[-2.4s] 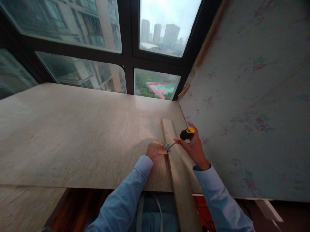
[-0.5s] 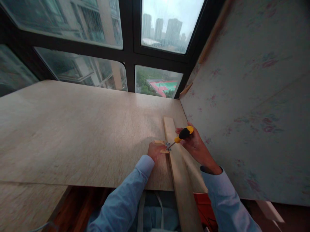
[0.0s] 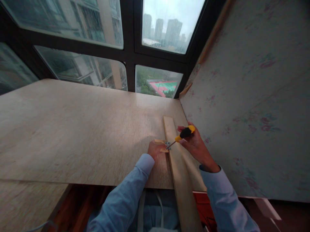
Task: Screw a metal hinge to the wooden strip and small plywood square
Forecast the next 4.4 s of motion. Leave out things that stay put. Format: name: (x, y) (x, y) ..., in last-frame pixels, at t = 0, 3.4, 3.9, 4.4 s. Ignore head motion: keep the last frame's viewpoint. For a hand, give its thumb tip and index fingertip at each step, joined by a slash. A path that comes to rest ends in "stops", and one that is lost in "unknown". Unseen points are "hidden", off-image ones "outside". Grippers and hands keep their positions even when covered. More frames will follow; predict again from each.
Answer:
right hand: (179, 139)/(187, 121) (177, 139)/(185, 122) (178, 138)/(185, 122) (177, 139)/(183, 129)

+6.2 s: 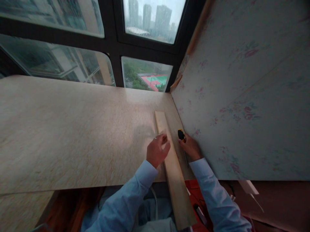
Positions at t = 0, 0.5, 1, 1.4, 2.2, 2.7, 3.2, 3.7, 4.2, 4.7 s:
long wooden strip: (171, 157) (171, 157) (171, 155) (174, 155) (173, 156) (172, 154) (172, 154) (172, 154) (172, 154) (171, 149)
small plywood square: (162, 136) (166, 139) (167, 137) (171, 135) (171, 135) (171, 131) (155, 133) stops
small metal hinge: (160, 141) (161, 141) (162, 139) (166, 135) (166, 136) (165, 135) (165, 135) (164, 134) (164, 134) (162, 132)
left hand: (167, 142)/(166, 136) (172, 159)/(174, 153) (171, 169)/(166, 151) (171, 166)/(171, 149) (150, 159)/(154, 158) (150, 159)/(154, 158) (150, 159)/(154, 158) (150, 159)/(154, 158) (149, 159)/(153, 158) (146, 160)/(148, 155)
right hand: (179, 140)/(181, 137) (179, 139)/(181, 137) (172, 158)/(175, 147) (170, 157)/(175, 144) (169, 143)/(176, 135) (168, 138)/(176, 128) (154, 138)/(151, 136) (164, 152)/(160, 147) (166, 165)/(170, 149) (165, 158)/(165, 146)

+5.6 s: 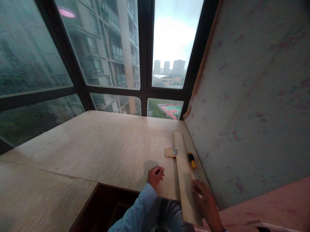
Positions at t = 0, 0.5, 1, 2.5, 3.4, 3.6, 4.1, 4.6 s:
long wooden strip: (184, 171) (184, 171) (183, 170) (120, 161) (116, 162) stops
small plywood square: (169, 153) (169, 153) (169, 152) (110, 150) stops
small metal hinge: (175, 151) (175, 151) (174, 152) (116, 149) (116, 150) (116, 150) hidden hidden
left hand: (164, 168)/(164, 172) (162, 169)/(161, 168) (158, 170)/(158, 170) (119, 154)/(118, 153) (117, 151)/(117, 150) (116, 150)/(117, 149) (115, 148)/(117, 150) (115, 149)/(117, 151)
right hand: (191, 187)/(190, 185) (180, 170)/(184, 165) (175, 166)/(183, 158) (117, 166)/(124, 155) (116, 147)/(116, 149) stops

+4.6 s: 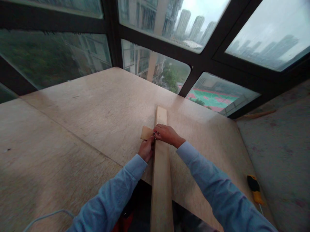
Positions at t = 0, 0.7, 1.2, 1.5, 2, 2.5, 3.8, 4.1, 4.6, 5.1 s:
small metal screw: hidden hidden hidden hidden (156, 124) (142, 121) (139, 123) stops
right hand: (156, 133)/(155, 134) (156, 133)/(153, 133) (156, 133)/(152, 134) (155, 134)/(151, 135) (156, 128)/(158, 122) (146, 122)/(144, 118) (154, 138)/(155, 139) (154, 138)/(154, 138) (154, 137)/(151, 138) (156, 138)/(152, 134)

